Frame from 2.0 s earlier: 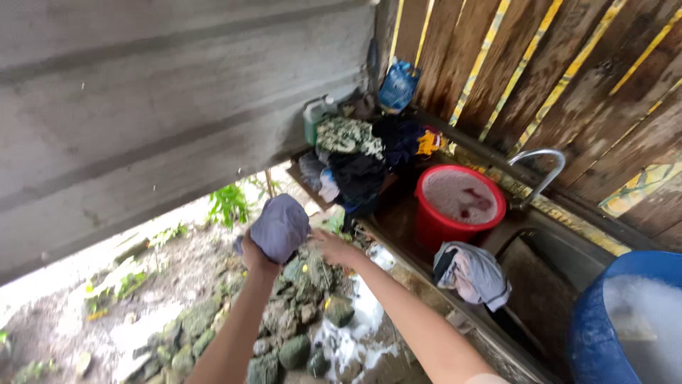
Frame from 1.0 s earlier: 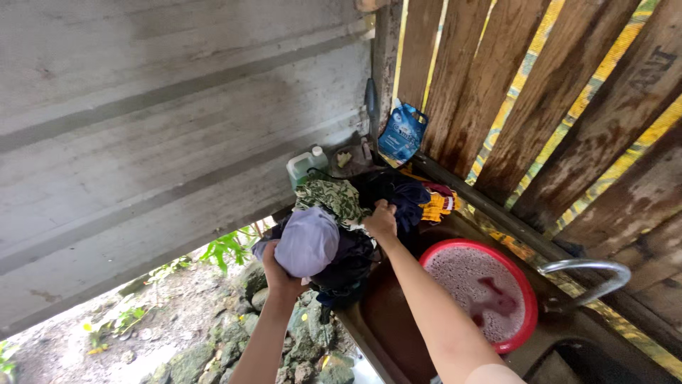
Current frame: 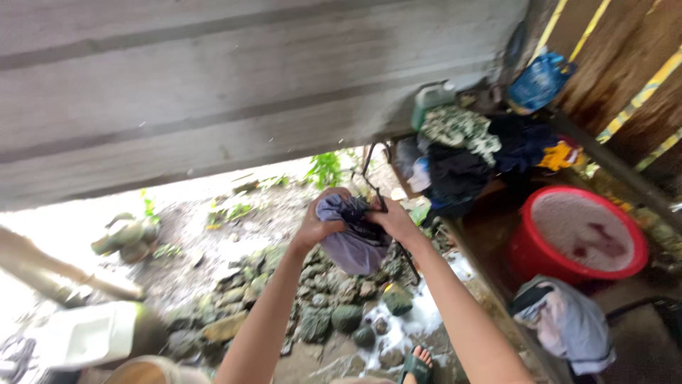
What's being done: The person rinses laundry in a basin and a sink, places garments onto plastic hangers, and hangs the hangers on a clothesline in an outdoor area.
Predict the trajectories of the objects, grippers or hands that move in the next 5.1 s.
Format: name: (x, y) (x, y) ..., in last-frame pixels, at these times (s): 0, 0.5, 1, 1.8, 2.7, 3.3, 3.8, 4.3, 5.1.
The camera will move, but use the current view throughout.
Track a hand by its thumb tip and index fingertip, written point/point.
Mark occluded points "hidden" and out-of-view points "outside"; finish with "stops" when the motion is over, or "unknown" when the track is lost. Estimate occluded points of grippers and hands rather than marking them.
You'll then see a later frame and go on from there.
lavender basketball jersey: (353, 237) (334, 270) (343, 282) (368, 296) (316, 266) (359, 264) (348, 281) (354, 276) (347, 303)
black plastic hanger: (380, 201) (345, 215) (392, 233) (386, 206) (361, 235) (377, 204) (387, 234) (440, 183) (370, 188)
left hand: (341, 225)/(344, 197) (326, 268)/(319, 236) (305, 210)/(315, 209) (360, 303)/(351, 291) (283, 204)/(292, 203) (315, 249)/(314, 250) (364, 222)/(365, 215) (274, 207)/(274, 215) (326, 232)/(317, 204)
right hand: (367, 216)/(377, 213) (327, 225)/(344, 227) (376, 241)/(390, 243) (365, 217)/(365, 216) (344, 251)/(343, 250) (359, 215)/(362, 218) (371, 244)/(370, 241) (416, 198)/(429, 202) (349, 217)/(361, 218)

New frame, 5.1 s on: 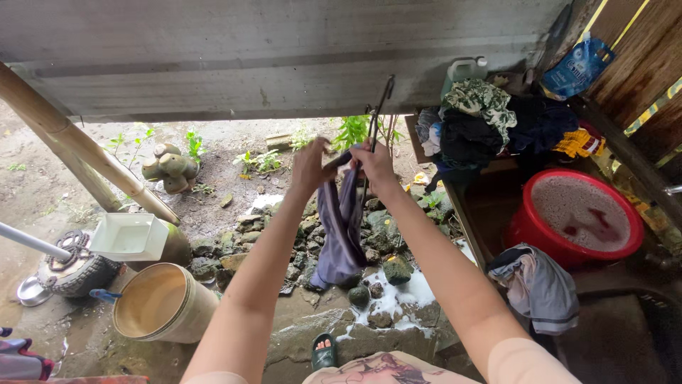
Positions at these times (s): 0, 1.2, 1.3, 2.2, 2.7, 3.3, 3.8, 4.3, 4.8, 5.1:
lavender basketball jersey: (339, 229) (335, 207) (334, 210) (305, 223) (282, 209) (294, 218) (286, 226) (315, 230) (334, 248) (326, 240)
black plastic hanger: (374, 128) (385, 151) (389, 147) (361, 148) (353, 166) (332, 164) (348, 164) (355, 168) (354, 168) (364, 160)
left hand: (332, 170)/(328, 143) (284, 148)/(292, 151) (287, 153)/(295, 154) (265, 153)/(262, 158) (274, 142)/(276, 147) (267, 147)/(273, 147) (270, 145)/(274, 150) (315, 151)/(309, 166) (323, 171)/(312, 162) (336, 177)/(325, 183)
right hand: (352, 151)/(362, 153) (378, 154)/(376, 158) (377, 155)/(376, 156) (371, 181)/(367, 162) (355, 192)/(361, 185) (351, 174)/(347, 174) (375, 176)/(367, 182) (370, 160)/(375, 159) (357, 167)/(366, 168) (364, 154)/(370, 157)

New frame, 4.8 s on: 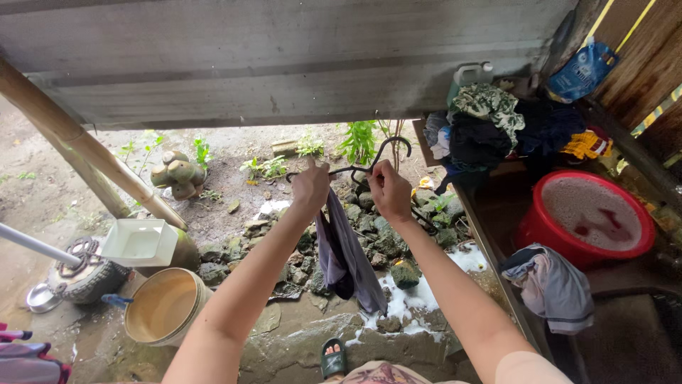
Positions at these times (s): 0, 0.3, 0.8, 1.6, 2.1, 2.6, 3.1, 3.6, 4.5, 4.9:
lavender basketball jersey: (344, 252) (337, 244) (332, 227) (347, 234) (333, 225) (331, 208) (342, 212) (340, 227) (348, 227) (358, 246)
black plastic hanger: (364, 173) (374, 165) (369, 137) (364, 149) (327, 169) (301, 143) (330, 163) (344, 168) (325, 149) (329, 174)
left hand: (334, 176)/(323, 167) (346, 182)/(336, 188) (346, 167)/(334, 181) (335, 180)/(322, 195) (297, 190)/(294, 199) (286, 176)/(289, 179) (295, 179)/(294, 181) (308, 175)/(302, 178) (296, 175)/(294, 186) (298, 186)/(291, 193)
right hand: (368, 172)/(377, 172) (375, 159)/(382, 162) (340, 211)/(342, 204) (377, 194)/(364, 204) (381, 185)/(380, 192) (395, 179)/(391, 179) (405, 173)/(397, 173) (392, 172)/(388, 173) (417, 165)/(414, 165) (413, 162)/(410, 164)

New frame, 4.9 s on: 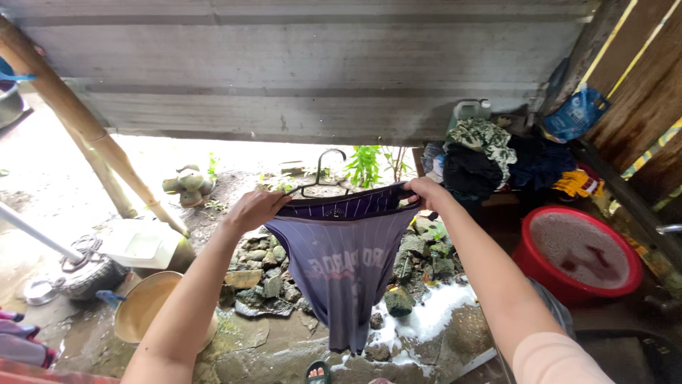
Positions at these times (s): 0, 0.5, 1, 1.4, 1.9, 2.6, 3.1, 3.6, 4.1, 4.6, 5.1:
lavender basketball jersey: (343, 261) (332, 238) (304, 215) (320, 214) (312, 206) (303, 209) (299, 221) (276, 232) (246, 274) (160, 348) outside
black plastic hanger: (322, 189) (329, 161) (317, 153) (316, 147) (325, 145) (301, 148) (297, 153) (241, 170) (170, 203) outside hidden
left hand: (289, 196)/(283, 203) (294, 170)/(291, 174) (278, 157)/(273, 151) (256, 168)/(257, 174) (274, 158)/(273, 157) (287, 153)/(291, 146) (291, 144)/(297, 151) (231, 133)/(239, 148) (163, 185)/(173, 193) outside unknown
right hand: (403, 186)/(401, 188) (382, 177)/(393, 152) (332, 153)/(333, 156) (320, 139)/(324, 145) (331, 140)/(339, 144) (311, 142)/(318, 146) (301, 138)/(300, 125) (249, 159)/(249, 165) (189, 191)/(183, 201) outside unknown

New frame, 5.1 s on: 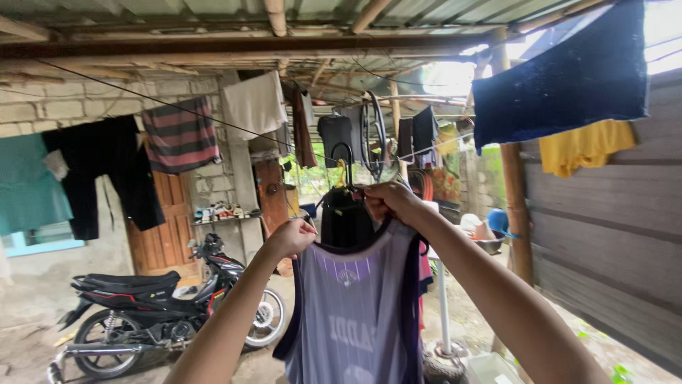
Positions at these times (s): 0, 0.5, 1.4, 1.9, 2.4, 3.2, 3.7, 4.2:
lavender basketball jersey: (357, 315) (324, 262) (303, 257) (330, 269) (361, 318) (366, 293) (375, 306) (389, 321)
black plastic hanger: (347, 195) (311, 165) (278, 163) (319, 189) (353, 190) (355, 192) hidden hidden
left hand: (314, 237)/(312, 236) (285, 207)/(279, 201) (257, 220)/(250, 215) (315, 223)/(310, 213) (353, 303)/(346, 287) (397, 354)/(385, 334) outside/(363, 379) outside
right hand: (367, 189)/(367, 199) (318, 155)/(314, 162) (288, 156)/(288, 163) (331, 182)/(327, 190) (356, 225)/(356, 201) (402, 371)/(396, 349) outside outside

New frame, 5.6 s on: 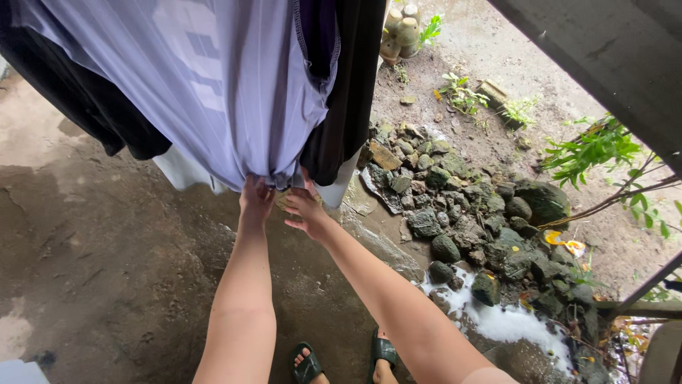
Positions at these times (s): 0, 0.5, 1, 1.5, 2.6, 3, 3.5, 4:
lavender basketball jersey: (218, 80) (240, 83) (249, 97) (268, 110) (236, 89) (226, 69) (211, 74) (130, 19)
left hand: (247, 173)/(255, 173) (248, 176)/(255, 176) (244, 173)/(260, 174) (266, 230)/(276, 230) (197, 289)/(199, 289) (180, 269)/(196, 272) (190, 282)/(180, 296) (154, 249)/(136, 243)
right hand: (291, 198)/(290, 192) (284, 202)/(283, 195) (287, 203)/(285, 202) (324, 214)/(323, 209) (382, 213)/(376, 213) (372, 201)/(366, 209) (367, 202)/(358, 206) (346, 189)/(344, 190)

